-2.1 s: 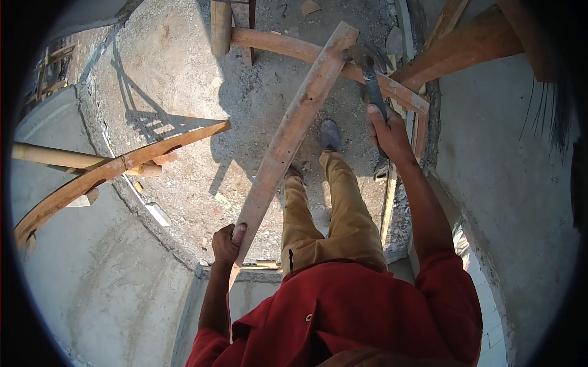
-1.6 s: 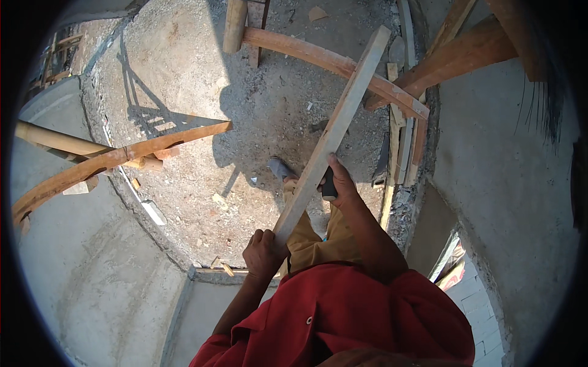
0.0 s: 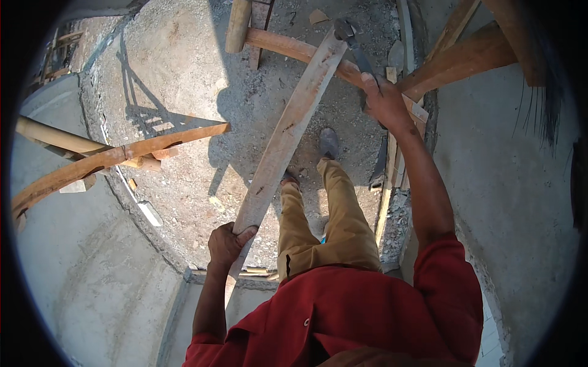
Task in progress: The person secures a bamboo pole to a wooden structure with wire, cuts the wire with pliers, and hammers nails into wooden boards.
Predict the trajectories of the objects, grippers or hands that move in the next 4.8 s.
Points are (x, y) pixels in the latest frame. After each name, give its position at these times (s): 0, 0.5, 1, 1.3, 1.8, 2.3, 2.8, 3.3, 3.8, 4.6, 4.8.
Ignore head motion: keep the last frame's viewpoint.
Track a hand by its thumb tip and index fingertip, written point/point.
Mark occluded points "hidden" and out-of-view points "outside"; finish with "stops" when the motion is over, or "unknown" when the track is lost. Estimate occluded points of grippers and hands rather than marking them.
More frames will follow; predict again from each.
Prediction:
long wooden plank: (283, 142) (281, 154) (263, 159) (224, 222) (54, 166) hidden hidden hidden hidden hidden hidden
claw hammer with wrapped grip: (361, 61) (356, 60) (376, 113) (370, 180) (173, 148) hidden hidden hidden hidden hidden hidden
left hand: (257, 230)/(240, 236) (258, 232)/(243, 239) (247, 254)/(233, 257) (235, 301)/(223, 303) (126, 254)/(141, 259) unknown
right hand: (362, 80)/(367, 86) (362, 80)/(361, 98) (358, 136)/(363, 135) (347, 167)/(350, 161) (159, 173)/(156, 158) unknown

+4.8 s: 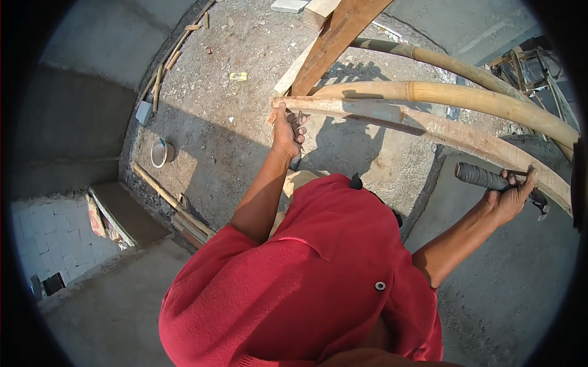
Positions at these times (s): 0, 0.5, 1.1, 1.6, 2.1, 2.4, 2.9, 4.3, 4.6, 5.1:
long wooden plank: (455, 135) (513, 100) (508, 105) (509, 101) (511, 109) (530, 156) (546, 134) (450, 85) (455, 93) (557, 142)
claw hammer with wrapped grip: (502, 183) (483, 126) (499, 133) (491, 131) (494, 142) (497, 172) (510, 143) (507, 140) (507, 147) (518, 146)
left hand: (282, 104)/(299, 114) (250, 75)/(261, 81) (260, 65)/(270, 73) (254, 84)/(256, 90) (335, 89)/(321, 54) (326, 90)/(328, 55) (333, 86)/(336, 63) (284, 107)/(287, 114) (330, 111)/(333, 112) (495, 149)/(502, 136)
right hand: (534, 171)/(526, 164) (488, 99)/(496, 103) (506, 107)/(511, 113) (502, 102)/(506, 104) (513, 126)/(510, 111) (514, 169)/(514, 127) (524, 121)/(522, 115) (535, 133)/(530, 121) (536, 144)/(532, 130) (529, 131)/(529, 121)

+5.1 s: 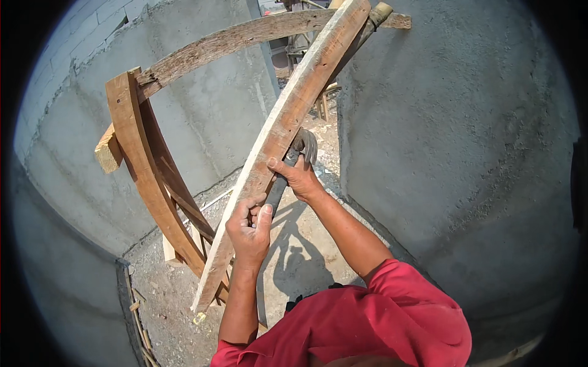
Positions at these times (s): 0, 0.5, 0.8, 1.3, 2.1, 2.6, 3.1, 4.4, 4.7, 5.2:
claw hammer with wrapped grip: (288, 170) (327, 178) (317, 179) (303, 187) (313, 167) (336, 144) (351, 167) (420, 70) (456, 25) (448, 22)
metal nail: hidden hidden hidden hidden hidden (310, 140) (284, 123) outside outside (358, 4)
left hand: (267, 206)/(263, 197) (297, 165)/(291, 153) (294, 175)/(288, 151) (283, 188)/(292, 145) (293, 153)/(283, 151) (303, 152)/(298, 142) (290, 127)/(285, 125) (360, 7)/(355, 5) (354, 8)/(350, 3) (354, 12)/(352, 5)
right hand: (272, 162)/(276, 150) (305, 172)/(309, 163) (298, 167)/(307, 154) (284, 188)/(287, 176) (295, 168)/(292, 168) (319, 132)/(313, 138) (337, 158)/(329, 158) (426, 90)/(415, 75) (447, 46)/(435, 24) (437, 42)/(422, 26)

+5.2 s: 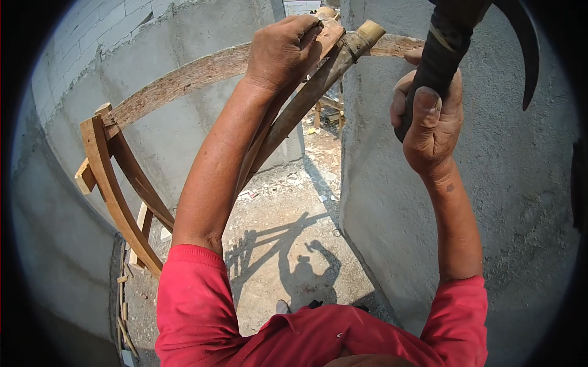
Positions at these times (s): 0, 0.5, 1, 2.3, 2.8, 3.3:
long wooden plank: (268, 119) (263, 123) (265, 123) (238, 146) (249, 130) (253, 122)
claw hammer with wrapped grip: (445, 46) (359, 115) (307, 130) (298, 127) (305, 132) (333, 128)
metal nail: (320, 24) (326, 44) stops
left hand: (316, 37)/(315, 26) (303, 33)/(306, 18) (321, 46)/(312, 22) (273, 77)/(244, 50) (311, 76)/(282, 52) (294, 76)/(272, 48)
right hand: (414, 86)/(400, 54) (309, 131)/(318, 117) (265, 137)/(269, 134) (255, 135)/(260, 122) (262, 133)/(271, 132) (299, 135)/(305, 125)

